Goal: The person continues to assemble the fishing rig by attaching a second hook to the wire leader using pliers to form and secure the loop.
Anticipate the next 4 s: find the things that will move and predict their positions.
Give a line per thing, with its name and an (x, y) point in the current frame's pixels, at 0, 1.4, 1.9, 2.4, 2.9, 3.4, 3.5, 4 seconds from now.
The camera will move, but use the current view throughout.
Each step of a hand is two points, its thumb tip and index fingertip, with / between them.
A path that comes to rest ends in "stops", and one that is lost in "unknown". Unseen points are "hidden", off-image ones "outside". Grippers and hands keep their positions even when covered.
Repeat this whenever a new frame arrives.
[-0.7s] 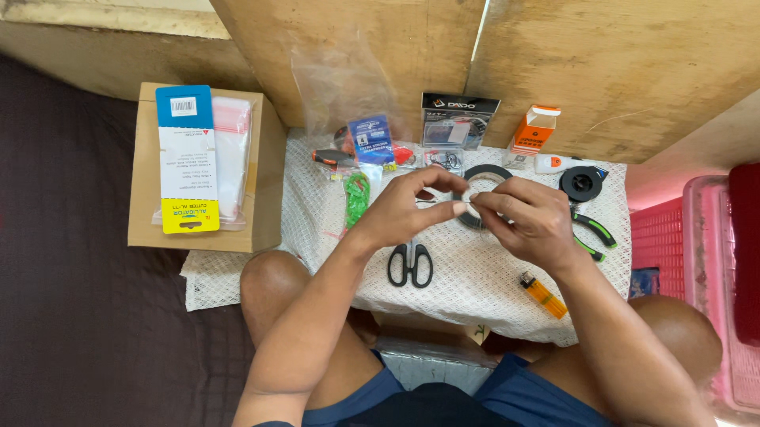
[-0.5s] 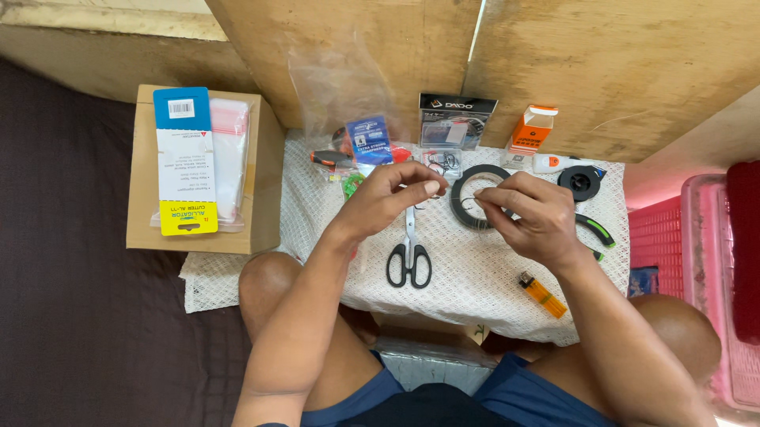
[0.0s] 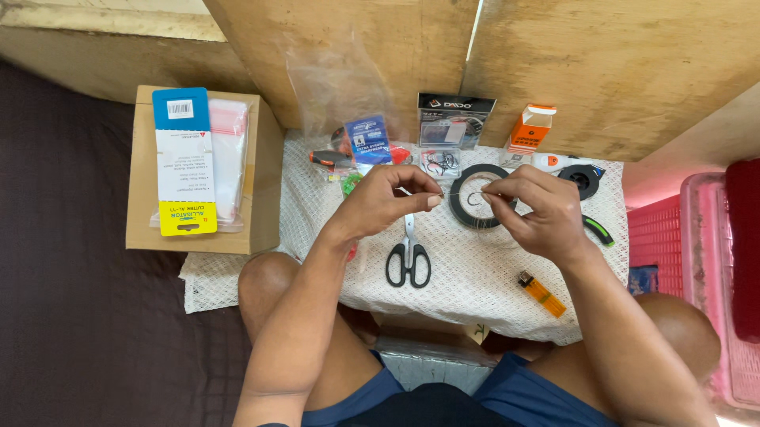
left hand: (438, 203)/(439, 193) (434, 194)/(434, 196) (428, 191)/(432, 194) (456, 201)/(462, 185) (458, 195)/(464, 190) (434, 199)/(435, 197) (434, 194)/(435, 190) (439, 191)/(441, 185)

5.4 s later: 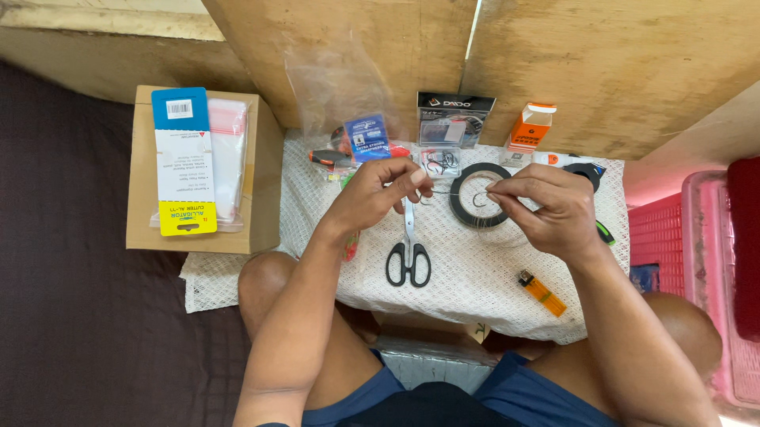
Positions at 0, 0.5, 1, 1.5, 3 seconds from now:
left hand: (425, 176)/(429, 188) (466, 208)/(467, 204) (467, 204)/(466, 208) (456, 191)/(456, 195) (463, 197)/(461, 197)
right hand: (488, 191)/(487, 193) (477, 197)/(474, 204) (477, 202)/(473, 203) (477, 194)/(474, 194) (480, 190)/(480, 178)

